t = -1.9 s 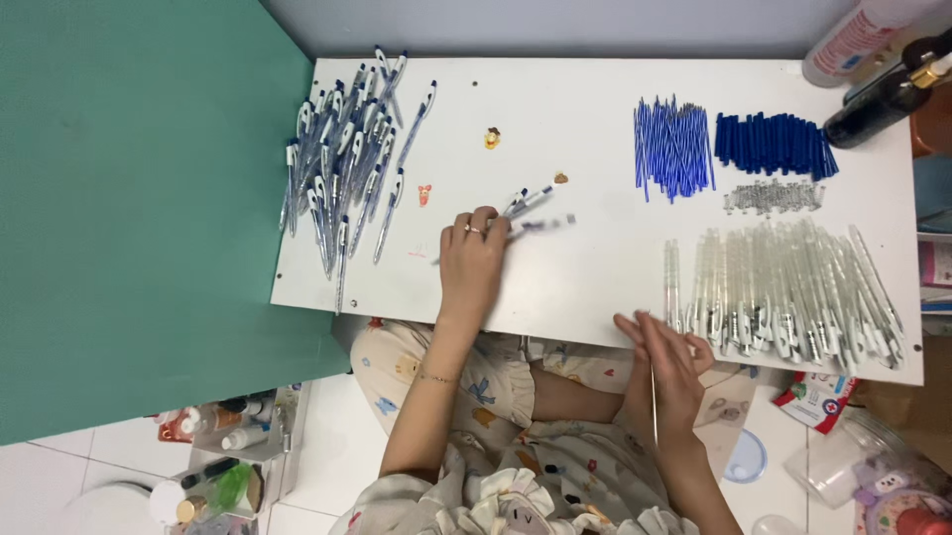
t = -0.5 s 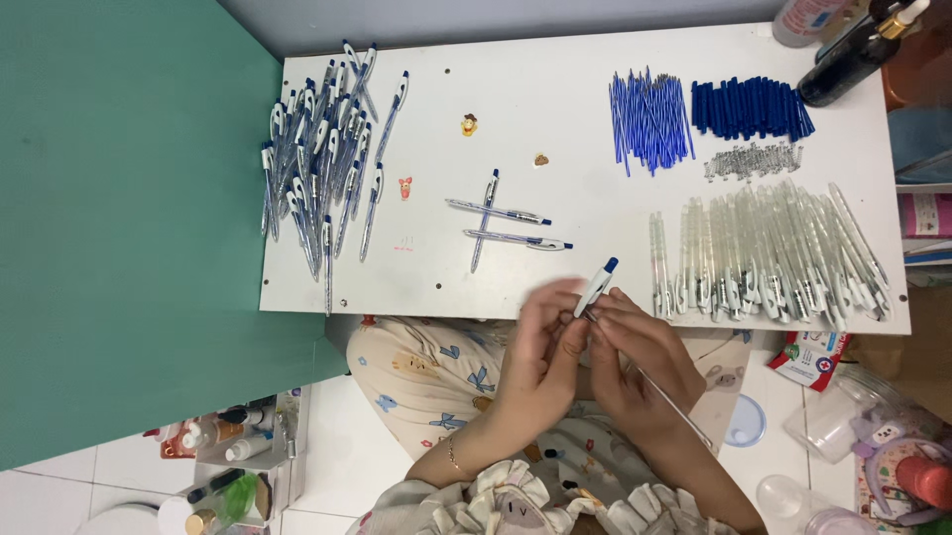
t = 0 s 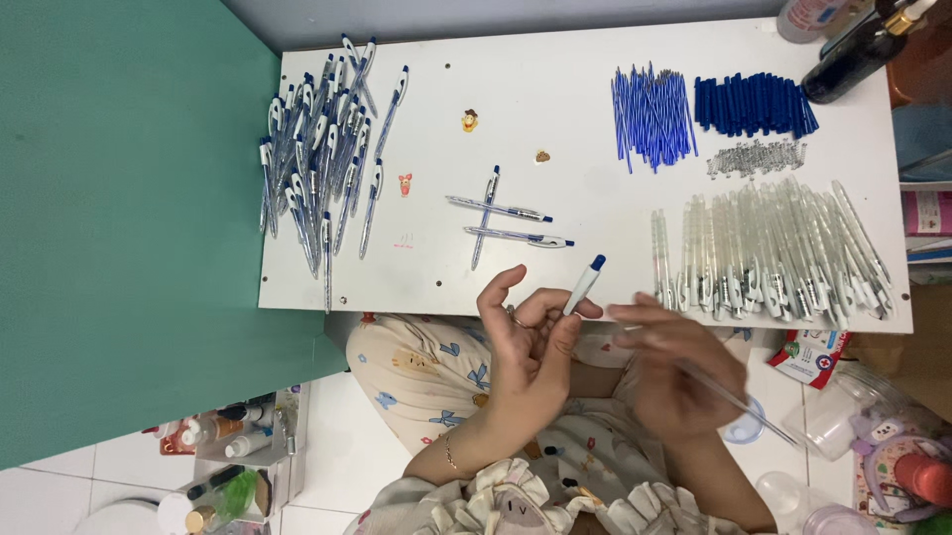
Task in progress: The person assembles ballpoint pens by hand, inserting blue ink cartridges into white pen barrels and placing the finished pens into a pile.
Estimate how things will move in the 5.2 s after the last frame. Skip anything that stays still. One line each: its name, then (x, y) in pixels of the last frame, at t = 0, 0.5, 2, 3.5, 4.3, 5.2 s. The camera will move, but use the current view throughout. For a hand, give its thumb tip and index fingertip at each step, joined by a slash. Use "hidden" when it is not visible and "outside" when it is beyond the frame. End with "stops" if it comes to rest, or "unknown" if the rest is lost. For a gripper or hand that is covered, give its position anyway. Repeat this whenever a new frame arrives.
retractable ballpoint pen: (573, 302) (608, 351) (617, 319) (608, 352) (585, 335) (565, 291)
thin metal pick tool: (721, 389) (722, 383) (704, 396) (753, 378) (668, 360) (767, 123)
dark blue pen plunger: hidden hidden hidden (668, 347) (606, 334) (758, 106)
left hand: (571, 321)/(533, 277) (587, 359)/(610, 344) (607, 345)/(605, 317) (591, 366)/(625, 335) (567, 340)/(595, 322) (510, 291)/(517, 287)
right hand: (664, 359)/(651, 342) (656, 345)/(656, 336) (659, 349)/(651, 342) (687, 344)/(674, 338) (618, 334)/(616, 331) (749, 115)/(761, 91)

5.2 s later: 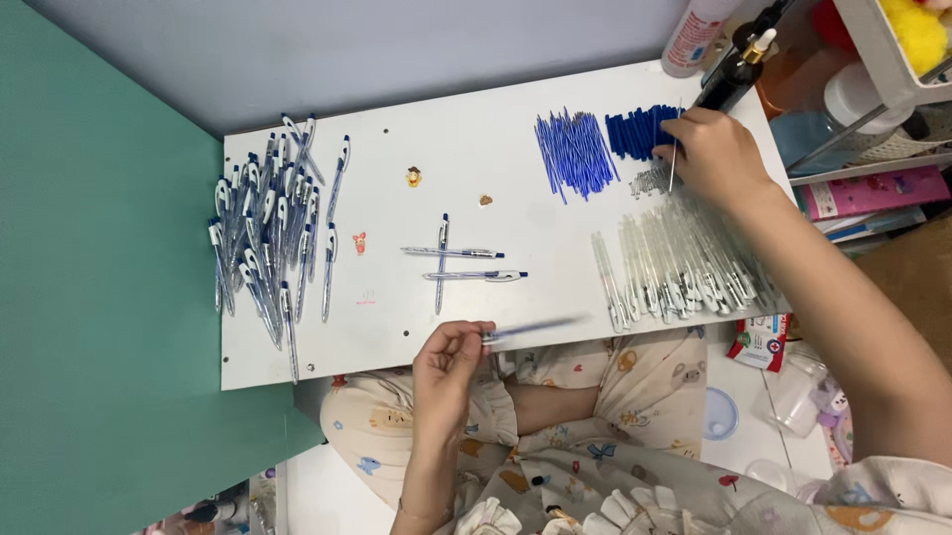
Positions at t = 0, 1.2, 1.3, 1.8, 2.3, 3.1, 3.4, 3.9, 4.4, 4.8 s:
retractable ballpoint pen: (476, 275) (476, 275) (476, 275) (476, 275) (476, 275) (496, 283) (516, 309) (542, 343) (548, 359) (570, 384)
thin metal pick tool: (674, 152) (654, 314) (668, 305) (653, 186) (670, 271) (651, 306) (657, 354) (620, 382) (652, 388) (677, 361)
blue ink cartridge: hidden (579, 324) (583, 315) (542, 269) (552, 163) hidden hidden hidden hidden hidden
left hand: (477, 336)/(483, 330) (566, 339)/(576, 322) (562, 339)/(572, 322) (529, 299)/(530, 294) (554, 180)/(557, 175) (486, 290)/(488, 282) (522, 311)/(529, 298) (539, 351)/(546, 331) (542, 365)/(549, 345) (557, 385)/(563, 372)
right hand: (658, 147)/(663, 126) (598, 305)/(600, 295) (598, 285)/(599, 287) (637, 196)/(650, 186) (669, 277)/(661, 248) (659, 286)/(652, 263) (609, 327)/(600, 319) (566, 353)/(568, 348) (599, 365)/(597, 357) (615, 330)/(622, 338)

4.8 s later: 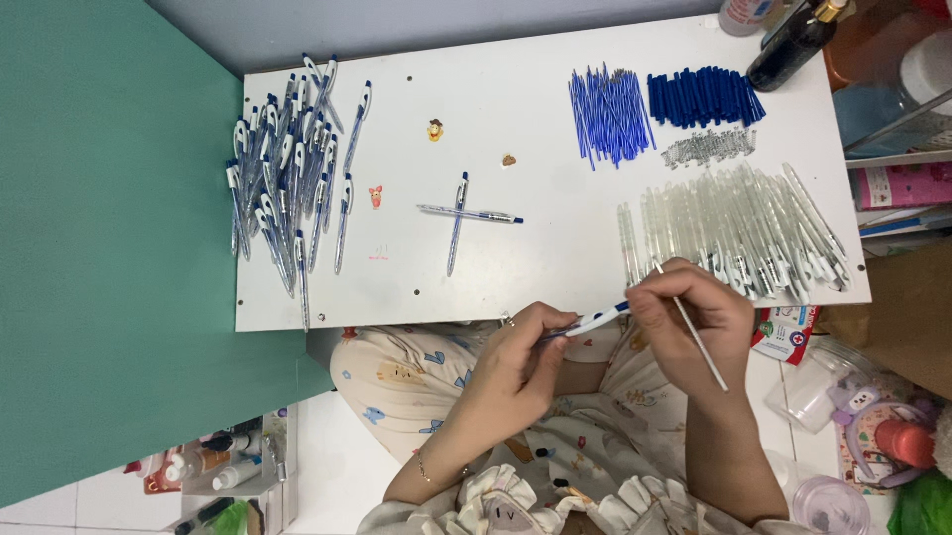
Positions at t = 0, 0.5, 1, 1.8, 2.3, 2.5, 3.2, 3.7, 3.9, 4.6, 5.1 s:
retractable ballpoint pen: (574, 327) (537, 334) (495, 328) (691, 210) hidden hidden hidden hidden hidden hidden hidden
retractable ballpoint pen: (472, 214) (472, 214) (472, 214) (472, 214) (472, 214) (472, 214) (472, 214) (472, 214) (472, 214) (472, 198) (554, 280)
thin metal pick tool: (692, 327) (715, 131) (699, 111) (754, 260) (672, 270) (739, 192) (687, 135) (710, 191) (676, 263) (641, 254) (695, 331)
blue ink cartridge: hidden hidden hidden (588, 285) (590, 274) (637, 221) (577, 224) (577, 119) (575, 100) hidden hidden
dark blue pen plunger: (623, 306) (692, 106) (684, 96) hidden hidden hidden hidden hidden hidden hidden hidden
left hand: (563, 341)/(571, 329) (541, 336)/(552, 326) (514, 326)/(495, 258) (553, 300)/(580, 302) (563, 296)/(581, 299) (558, 294)/(572, 295) (574, 256)/(581, 271) (580, 137)/(571, 155) (589, 119)/(580, 129) (484, 213)/(495, 200) (556, 294)/(572, 242)
right hand: (630, 291)/(636, 299) (695, 106)/(693, 103) (682, 95)/(689, 96) (724, 199)/(685, 220) (607, 249)/(628, 266) (668, 181)/(675, 195) (671, 149)/(685, 145) (729, 226)/(706, 200) (668, 261)/(664, 226) (645, 247)/(646, 212) (652, 310)/(625, 303)

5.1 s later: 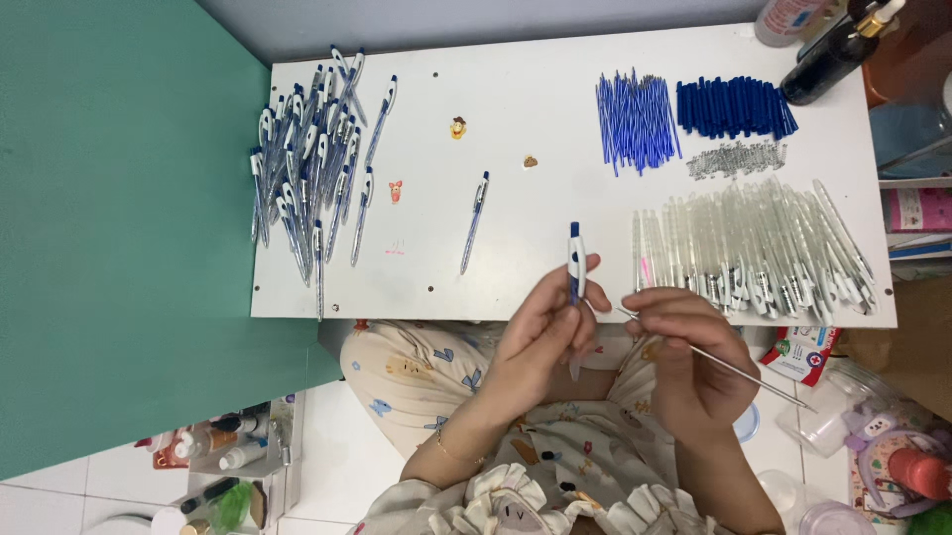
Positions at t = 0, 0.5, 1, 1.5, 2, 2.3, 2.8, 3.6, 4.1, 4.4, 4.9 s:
retractable ballpoint pen: (574, 297) (589, 319) (600, 322) (618, 369) (592, 369) (586, 355) (544, 334) (534, 286) (684, 313) (939, 296) hidden
thin metal pick tool: (714, 358) (701, 361) (710, 399) (728, 384) (716, 386) (719, 379) (824, 296) (793, 213) (745, 344) outside (775, 239)
blue ink cartridge: hidden hidden hidden hidden hidden hidden hidden hidden hidden (651, 304) (628, 276)
dark blue pen plunger: hidden hidden hidden hidden (640, 359) (630, 350) (749, 247) hidden hidden hidden hidden
left hand: (574, 310)/(593, 259) (582, 347)/(618, 294) (591, 356)/(607, 309) (604, 377)/(642, 348) (573, 372)/(614, 352) (575, 356)/(597, 338) (536, 334)/(557, 344) (479, 282)/(484, 270) (607, 321)/(629, 319) (604, 313)/(626, 315) (590, 290)/(610, 303)
right hand: (671, 334)/(643, 324) (651, 343)/(632, 340) (646, 354)/(629, 339) (663, 349)/(654, 340) (652, 367)/(638, 345) (648, 349)/(647, 349) (752, 262)/(733, 269) (786, 183)/(759, 150) (688, 295)/(675, 293) outside/(942, 277) (721, 193)/(726, 214)

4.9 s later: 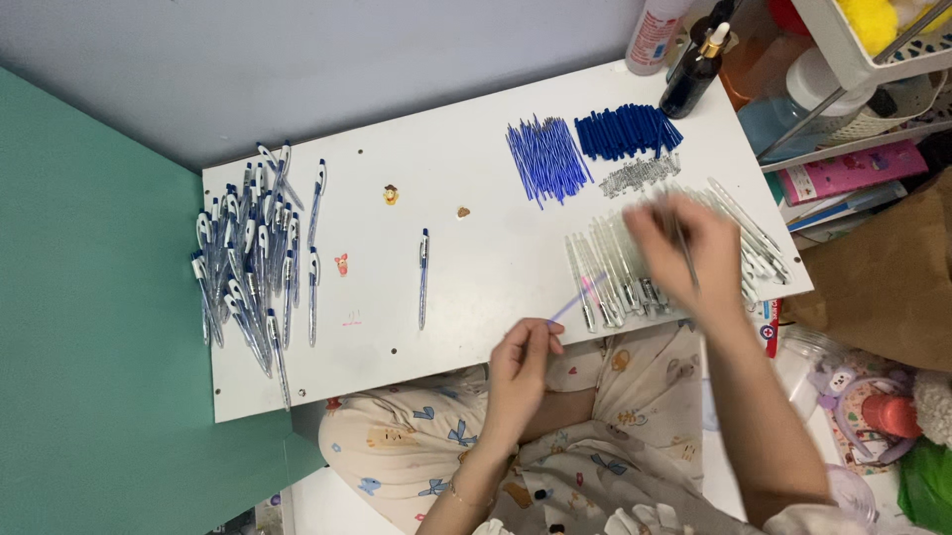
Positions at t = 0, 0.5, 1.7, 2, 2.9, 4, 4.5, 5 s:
retractable ballpoint pen: (422, 278) (422, 278) (422, 278) (422, 278) (428, 269) (556, 333) (561, 350) (557, 345)
thin metal pick tool: (683, 245) (639, 167) (667, 116) (720, 191) (694, 281) (654, 359) (666, 390) (715, 387)
blue ink cartridge: (571, 303) (517, 167) (523, 161) (520, 161) hidden hidden hidden hidden
left hand: (540, 324)/(562, 332) (512, 162)/(505, 188) (537, 171)/(522, 185) (535, 174)/(519, 189) (427, 282)/(421, 272) (535, 343)/(552, 333) (540, 356)/(559, 348) (532, 363)/(547, 355)
right hand: (627, 215)/(637, 232) (622, 178)/(643, 179) (661, 133)/(669, 125) (708, 187)/(704, 174) (704, 246)/(701, 221) (591, 346)/(590, 344) (592, 365)/(594, 368) (667, 341)/(652, 319)

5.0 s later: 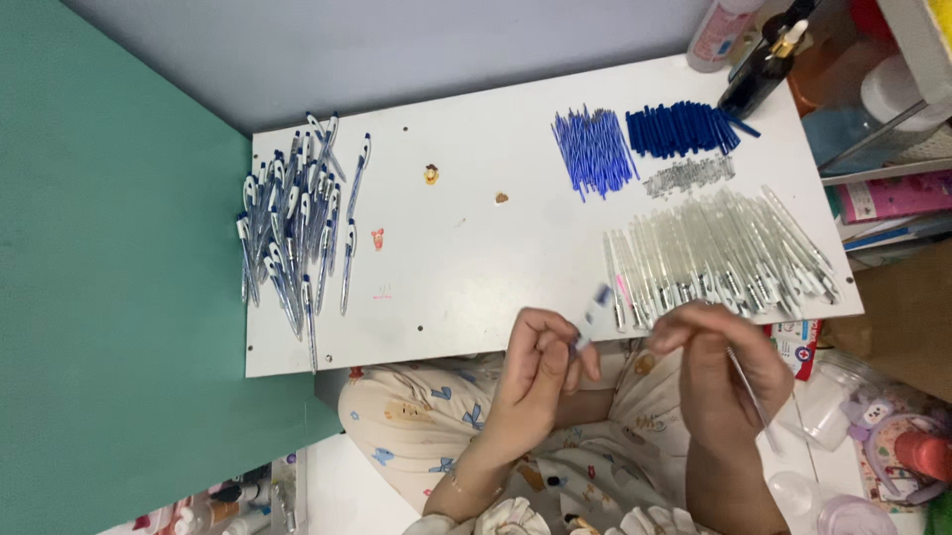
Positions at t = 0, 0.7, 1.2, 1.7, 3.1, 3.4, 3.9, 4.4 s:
retractable ballpoint pen: (586, 330) (591, 352) (514, 330) (505, 337) hidden hidden hidden hidden
thin metal pick tool: (747, 386) (729, 362) (763, 172) (715, 136) (717, 217) (663, 174) (643, 258) (678, 313)
blue ink cartridge: hidden hidden hidden hidden (571, 280) (553, 175) (558, 142) hidden
dark blue pen plunger: hidden (633, 331) (721, 136) (698, 123) hidden hidden hidden hidden
left hand: (560, 344)/(575, 339) (566, 363)/(584, 332) (507, 346)/(510, 325) (463, 319)/(466, 306) (560, 309)/(571, 313) (561, 196)/(553, 213) (568, 147)/(556, 165) (701, 72)/(694, 75)
right hand: (701, 336)/(688, 312) (642, 323)/(639, 324) (722, 137)/(717, 134) (700, 122)/(707, 123) (659, 196)/(668, 204) (654, 187)/(669, 178) (636, 253)/(635, 223) (659, 292)/(663, 269)

